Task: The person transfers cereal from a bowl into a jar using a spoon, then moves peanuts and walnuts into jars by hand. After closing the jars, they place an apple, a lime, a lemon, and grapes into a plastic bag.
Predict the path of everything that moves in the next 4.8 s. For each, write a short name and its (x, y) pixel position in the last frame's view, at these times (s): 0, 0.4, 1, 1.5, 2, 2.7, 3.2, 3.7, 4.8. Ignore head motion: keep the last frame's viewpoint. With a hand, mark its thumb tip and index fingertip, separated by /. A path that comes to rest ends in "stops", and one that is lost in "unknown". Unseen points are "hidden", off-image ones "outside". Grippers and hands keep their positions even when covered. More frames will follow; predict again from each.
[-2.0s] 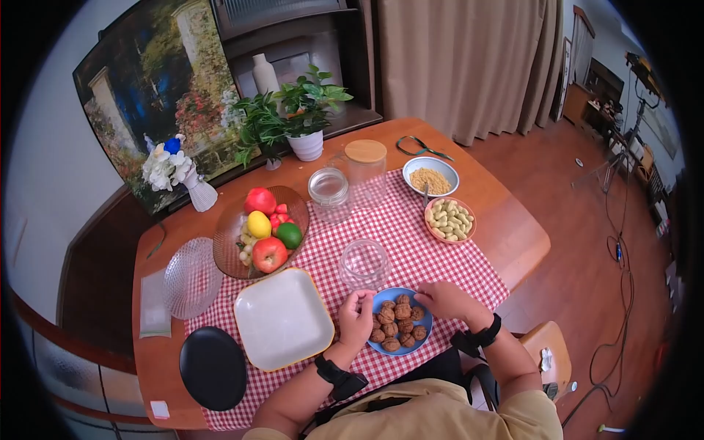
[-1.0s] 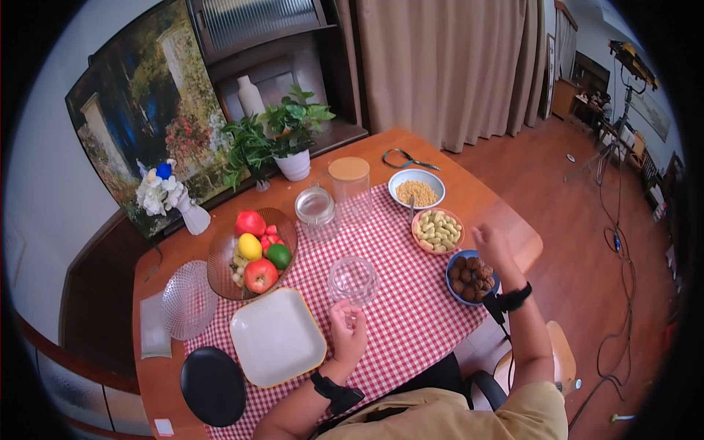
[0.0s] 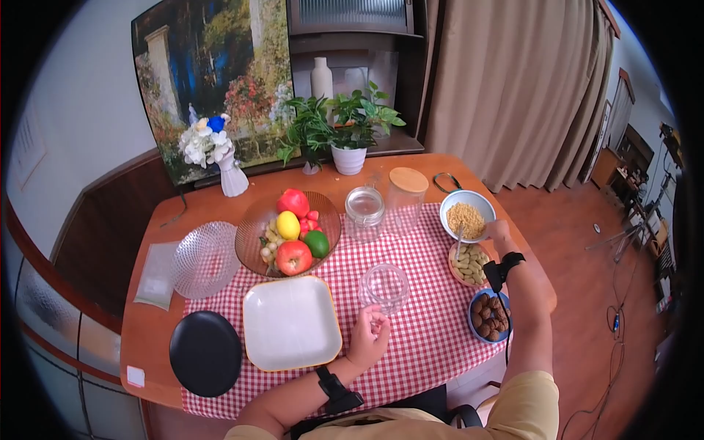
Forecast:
white bowl of cereal: (468, 217) (459, 256) (433, 330) (429, 340) (412, 342) stops
metal spoon: (459, 243) (457, 291) (427, 366) (426, 377) (415, 381) (427, 369) (462, 333) (451, 328) (453, 311)
left hand: (387, 322)/(378, 308) (389, 324)/(379, 309) (381, 320)/(372, 306) (374, 315)/(364, 301) (379, 321)/(389, 316) stops
right hand: (486, 224)/(484, 227) (482, 262)/(477, 266) (457, 330)/(452, 335) (453, 338)/(449, 340) (438, 335)/(435, 335) (419, 378)/(415, 372) (497, 335)/(479, 338) (488, 322)/(471, 330) (494, 302)/(480, 309)

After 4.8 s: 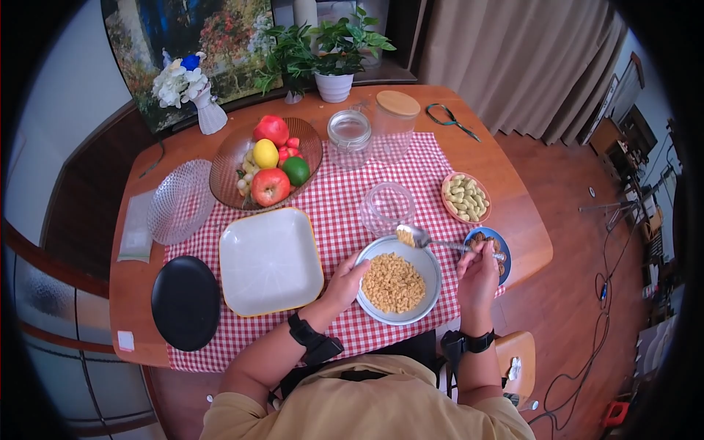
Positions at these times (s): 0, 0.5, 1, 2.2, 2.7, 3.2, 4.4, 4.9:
metal spoon: (449, 245) (443, 218) (441, 271) (436, 273) (440, 230) (447, 295) (447, 238) (446, 242)
right hand: (492, 243)/(477, 249) (475, 230)/(455, 229) (488, 268)/(463, 273) (482, 256)/(462, 282) (460, 231)/(444, 251) (464, 295)/(453, 311) (482, 236)/(456, 254) (469, 254)/(448, 265)

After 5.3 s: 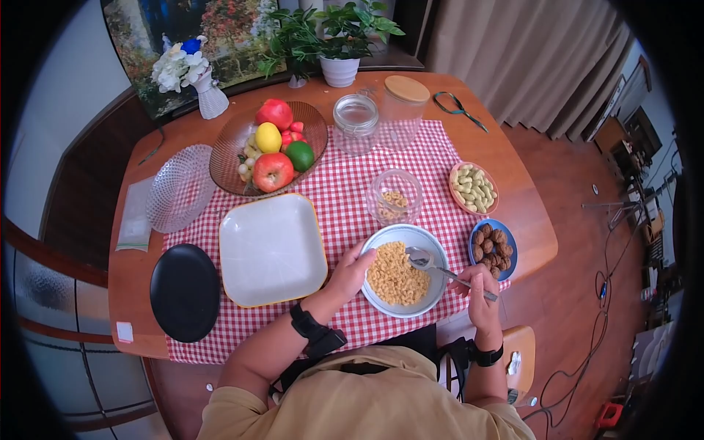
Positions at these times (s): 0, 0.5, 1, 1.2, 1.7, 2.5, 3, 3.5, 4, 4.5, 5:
metal spoon: (451, 275) (448, 261) (451, 257) (460, 229) (466, 232) (460, 268) (456, 256) (459, 210) (467, 267) (446, 272) (457, 276)
right hand: (478, 272)/(462, 282) (478, 260)/(463, 262) (486, 251)/(472, 253) (494, 233)/(477, 230) (499, 243)/(482, 238) (497, 260)/(479, 264) (497, 248)/(480, 251) (489, 224)/(470, 217) (499, 271)/(483, 269) (470, 276)/(458, 273) (478, 284)/(466, 280)

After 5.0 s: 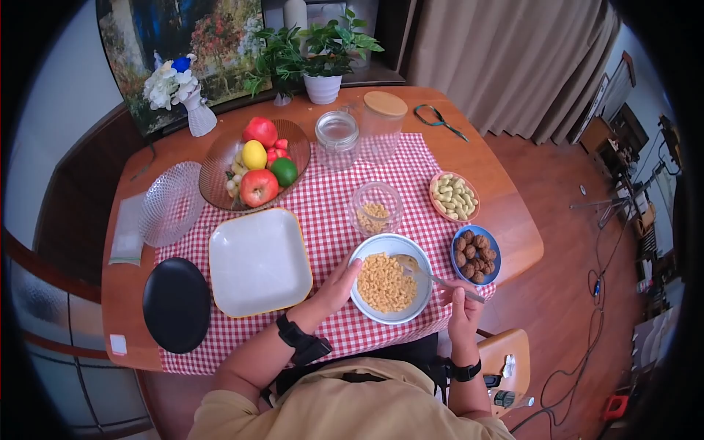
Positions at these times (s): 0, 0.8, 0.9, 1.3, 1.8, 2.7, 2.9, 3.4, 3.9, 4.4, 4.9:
metal spoon: (439, 280) (436, 274) (438, 272) (443, 229) (449, 262) (431, 277) (439, 252) (445, 234) (432, 283) (438, 275) (435, 228)
right hand: (460, 288)/(448, 285) (469, 275)/(456, 274) (471, 272)/(458, 272) (472, 233)/(458, 231) (479, 266)/(468, 264) (465, 274)/(453, 275) (473, 253)/(461, 253) (470, 250)/(458, 243) (461, 284)/(449, 284) (471, 276)/(458, 277) (463, 235)/(449, 231)

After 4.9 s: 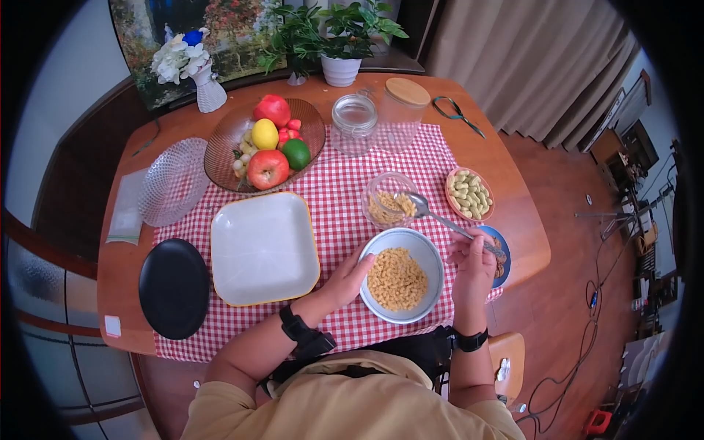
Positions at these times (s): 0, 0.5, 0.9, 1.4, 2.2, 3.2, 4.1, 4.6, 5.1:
metal spoon: (453, 227) (455, 267) (438, 274) (452, 265) (465, 266) (457, 277) (463, 228) (444, 277) (450, 269)
right hand: (481, 237)/(467, 231) (485, 276)/(474, 273) (467, 278)/(455, 277) (486, 268)/(474, 266) (497, 275)/(484, 271) (495, 276)/(481, 277) (498, 247)/(483, 239) (479, 277)/(465, 278) (486, 268)/(472, 270)

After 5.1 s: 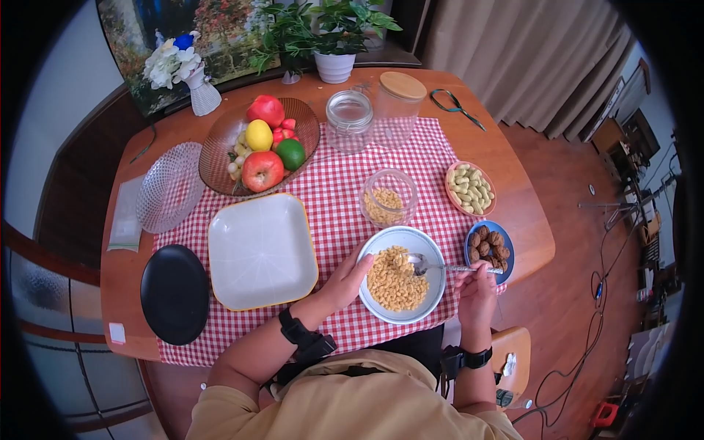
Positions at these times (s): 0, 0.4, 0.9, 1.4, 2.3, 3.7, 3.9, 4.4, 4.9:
metal spoon: (452, 267) (455, 220) (460, 258) (440, 275) (463, 215) (460, 218) (464, 216) (452, 279) (448, 274)
right hand: (488, 265)/(474, 267) (485, 235)/(469, 226) (495, 268)/(481, 263) (474, 273)/(461, 275) (489, 240)/(476, 229) (489, 233)/(474, 224) (488, 239)/(477, 227) (482, 284)/(471, 283) (485, 275)/(473, 275)

